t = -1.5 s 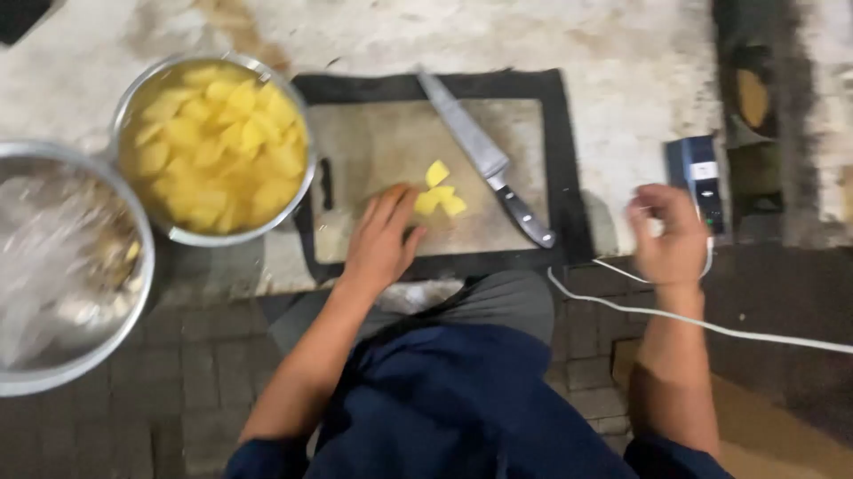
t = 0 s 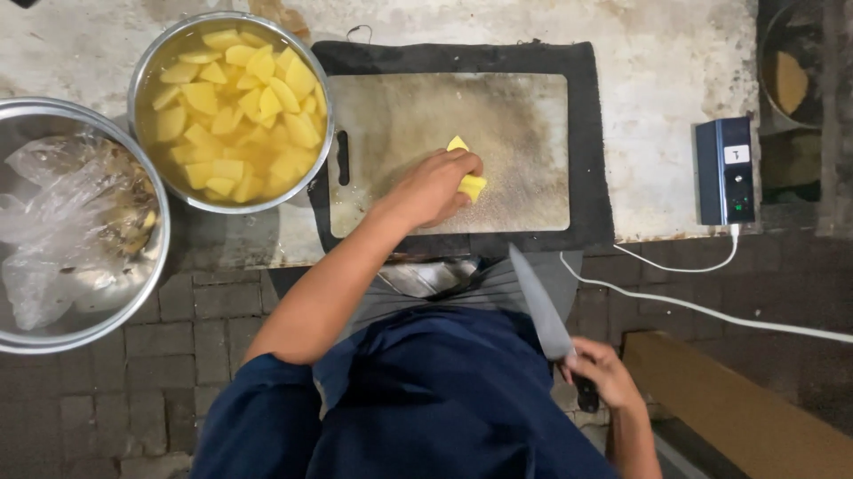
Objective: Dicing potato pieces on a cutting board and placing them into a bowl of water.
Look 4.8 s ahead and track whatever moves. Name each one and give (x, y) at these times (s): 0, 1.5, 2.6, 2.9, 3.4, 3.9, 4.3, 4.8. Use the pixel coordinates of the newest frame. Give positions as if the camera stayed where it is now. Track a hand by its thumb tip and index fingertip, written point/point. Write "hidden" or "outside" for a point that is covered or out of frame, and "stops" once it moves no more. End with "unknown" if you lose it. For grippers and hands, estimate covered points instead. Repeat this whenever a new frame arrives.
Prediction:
chef's knife with black handle: (550, 327) (502, 252) (515, 240) (519, 240) (513, 247) (508, 245) (498, 248) (502, 238)
bunch of yellow potato slices: (468, 180) (456, 192) (455, 184) (459, 147) (463, 157) (460, 185) (463, 184) (395, 154)
left hand: (467, 204)/(475, 182) (460, 208)/(454, 190) (463, 198)/(458, 176) (460, 158)/(456, 140) (460, 161)/(468, 149) (461, 197)/(462, 171) (457, 195)/(460, 170) (400, 172)/(392, 150)
right hand: (566, 358)/(552, 350) (516, 305)/(513, 271) (527, 288)/(528, 259) (531, 291)/(530, 266) (528, 287)/(528, 257) (525, 294)/(524, 262) (514, 302)/(514, 265) (520, 291)/(519, 258)

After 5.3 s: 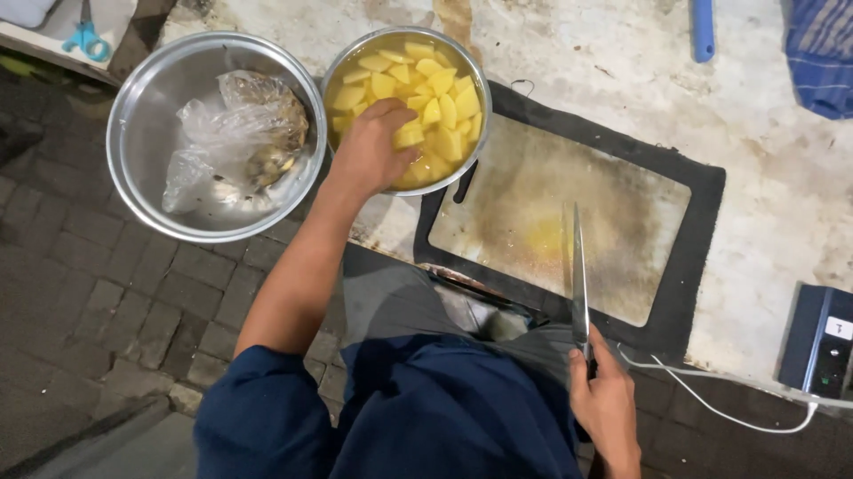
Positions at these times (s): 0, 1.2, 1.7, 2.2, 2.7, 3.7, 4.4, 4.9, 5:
peeled yellow potato piece: hidden hidden (412, 104) (552, 238) (559, 243) (560, 237) stops
left hand: (416, 152)/(412, 114) (434, 139)/(421, 122) (414, 103)/(425, 95) (551, 239)/(553, 233) (556, 247)/(560, 238) (554, 246)/(557, 238) (552, 243)/(555, 239) stops
right hand: (577, 354)/(588, 325) (577, 352)/(589, 324) (578, 349)/(590, 320) (580, 356)/(593, 310) (578, 369)/(584, 324) (587, 361)/(586, 307) (579, 366)/(579, 317) stops

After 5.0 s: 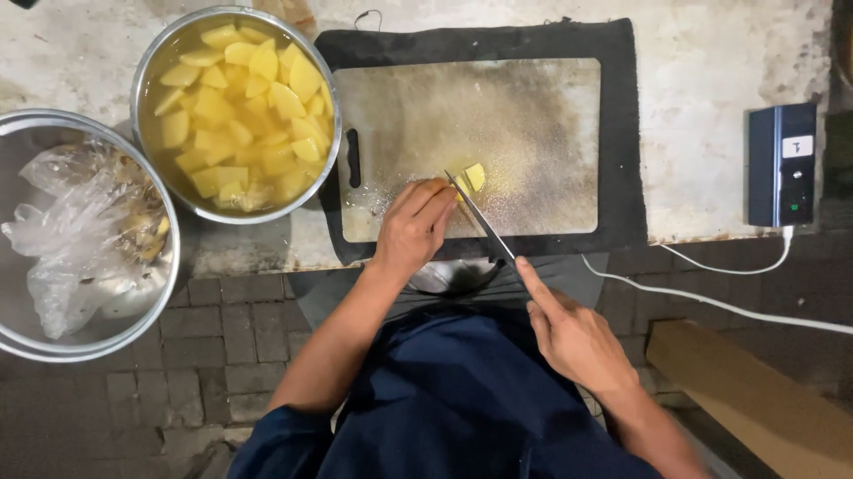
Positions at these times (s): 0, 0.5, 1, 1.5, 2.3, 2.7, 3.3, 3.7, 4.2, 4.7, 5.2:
chef's knife with black handle: (500, 243) (495, 243) (500, 249) (499, 245) (498, 247) (551, 271) (537, 288) (543, 285) (532, 288) (530, 266) (540, 267)
peeled yellow potato piece: (464, 185) (462, 185) (462, 185) (460, 186) (463, 187) (466, 188) (467, 204) (471, 200) (470, 194) (465, 198) (464, 199)
left hand: (456, 199)/(458, 195) (451, 198)/(455, 195) (446, 198)/(452, 196) (444, 197)/(451, 197) (445, 200)/(452, 200) (452, 200)/(466, 164) (451, 225)/(463, 210) (453, 224)/(459, 214) (453, 219)/(468, 200) (458, 215)/(471, 185) (460, 216)/(468, 196)
right hand: (535, 310)/(518, 260) (532, 304)/(515, 256) (537, 313)/(519, 263) (539, 311)/(520, 261) (539, 311)/(519, 261) (572, 323)/(569, 267) (552, 333)/(551, 278) (559, 333)/(558, 276) (548, 330)/(542, 275) (563, 328)/(548, 279) (554, 310)/(556, 255)

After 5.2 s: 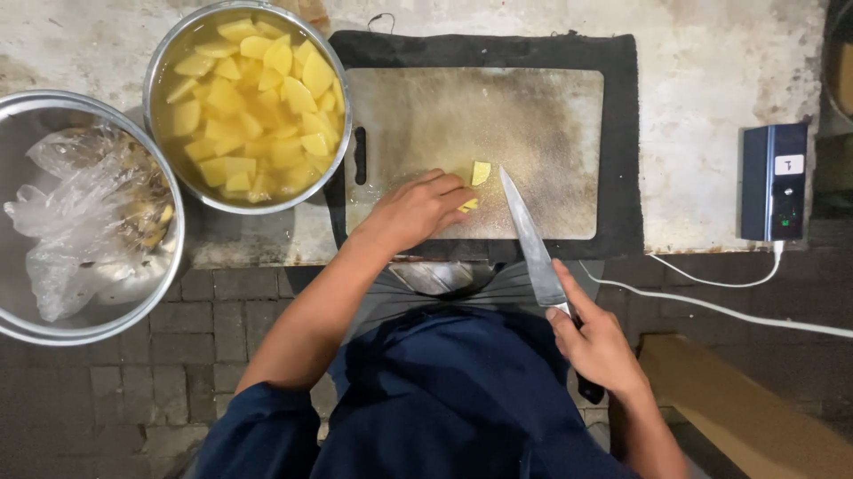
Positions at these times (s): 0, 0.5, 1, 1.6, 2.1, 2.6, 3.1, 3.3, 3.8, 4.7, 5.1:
chef's knife with black handle: (541, 270) (523, 269) (530, 259) (525, 252) (525, 252) (526, 257) (516, 254) (516, 253) (499, 257) (493, 250) (492, 253)
peeled yellow potato piece: (469, 201) (461, 189) (460, 186) (457, 185) (459, 193) (461, 194) (457, 192) (460, 191) (457, 198) (282, 116) hidden
left hand: (464, 217)/(473, 198) (455, 205)/(466, 176) (458, 203)/(463, 177) (456, 203)/(462, 177) (458, 205)/(464, 176) (454, 214)/(459, 213) (451, 203)/(462, 178) (453, 203)/(464, 178) (463, 208)/(458, 182) (306, 123)/(282, 94) (265, 114)/(258, 138)
right hand: (553, 313)/(557, 259) (543, 309)/(536, 262) (553, 297)/(542, 248) (554, 306)/(541, 261) (558, 308)/(545, 260) (540, 309)/(539, 259) (540, 311)/(529, 259) (533, 315)/(528, 260) (517, 315)/(504, 260) (513, 312)/(510, 254) (513, 316)/(508, 253)

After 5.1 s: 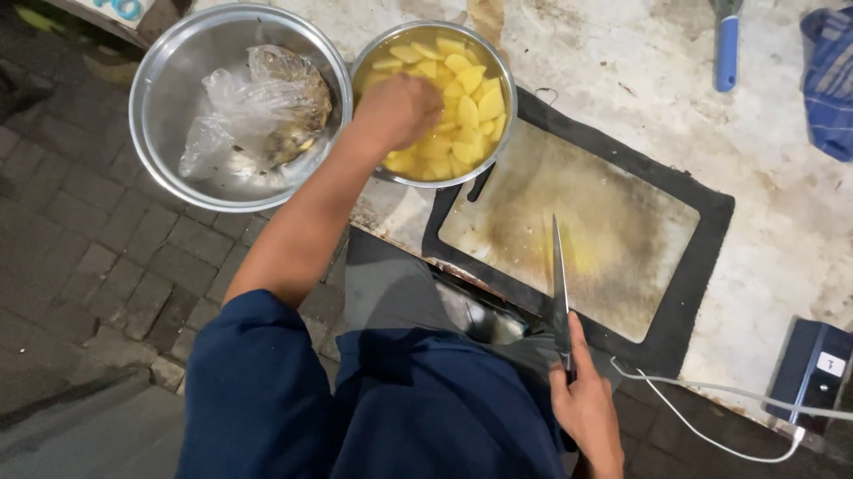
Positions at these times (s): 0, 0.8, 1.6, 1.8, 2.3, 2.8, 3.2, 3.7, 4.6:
peeled yellow potato piece: hidden hidden hidden hidden hidden hidden (451, 122) (570, 233) (575, 228)
left hand: (438, 107)/(418, 122) (444, 90)/(457, 77) (419, 179)/(417, 95) (413, 160)/(430, 87) (434, 95)/(422, 39) (430, 158)/(436, 121) (462, 134)/(457, 102) (561, 228)/(570, 230) (570, 246)/(570, 240)
right hand: (558, 366)/(574, 311) (559, 367)/(572, 310) (561, 364)/(573, 310) (560, 364)/(574, 309) (562, 362)/(574, 306) (560, 358)/(574, 310) (565, 354)/(585, 311) (576, 370)/(589, 323) (563, 376)/(575, 324)

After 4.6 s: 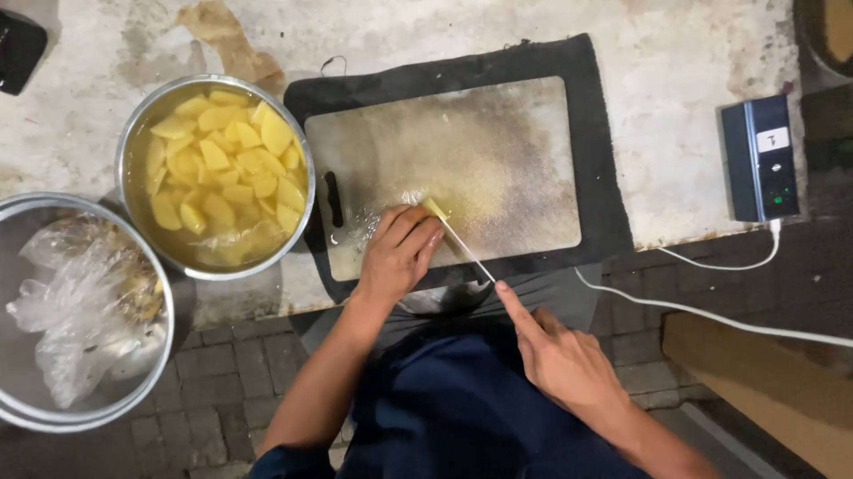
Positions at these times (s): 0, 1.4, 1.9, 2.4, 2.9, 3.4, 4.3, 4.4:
chef's knife with black handle: (485, 271) (476, 258) (477, 270) (473, 261) (477, 273) (469, 270) (513, 282) (515, 286)
peeled yellow potato piece: (433, 209) (433, 216) (431, 218) (428, 220) (431, 220) (431, 220) (442, 231) (441, 232)
left hand: (441, 229)/(437, 225) (436, 236)/(435, 229) (433, 235)/(429, 232) (425, 238)/(426, 233) (423, 236)/(423, 233) (424, 237)/(427, 235) (435, 247)/(459, 216) (438, 245)/(459, 217)
right hand: (521, 339)/(502, 285) (517, 315)/(491, 260) (522, 339)/(500, 282) (514, 325)/(495, 268) (520, 341)/(498, 283) (512, 327)/(484, 275) (538, 331)/(523, 273) (537, 327)/(521, 270)

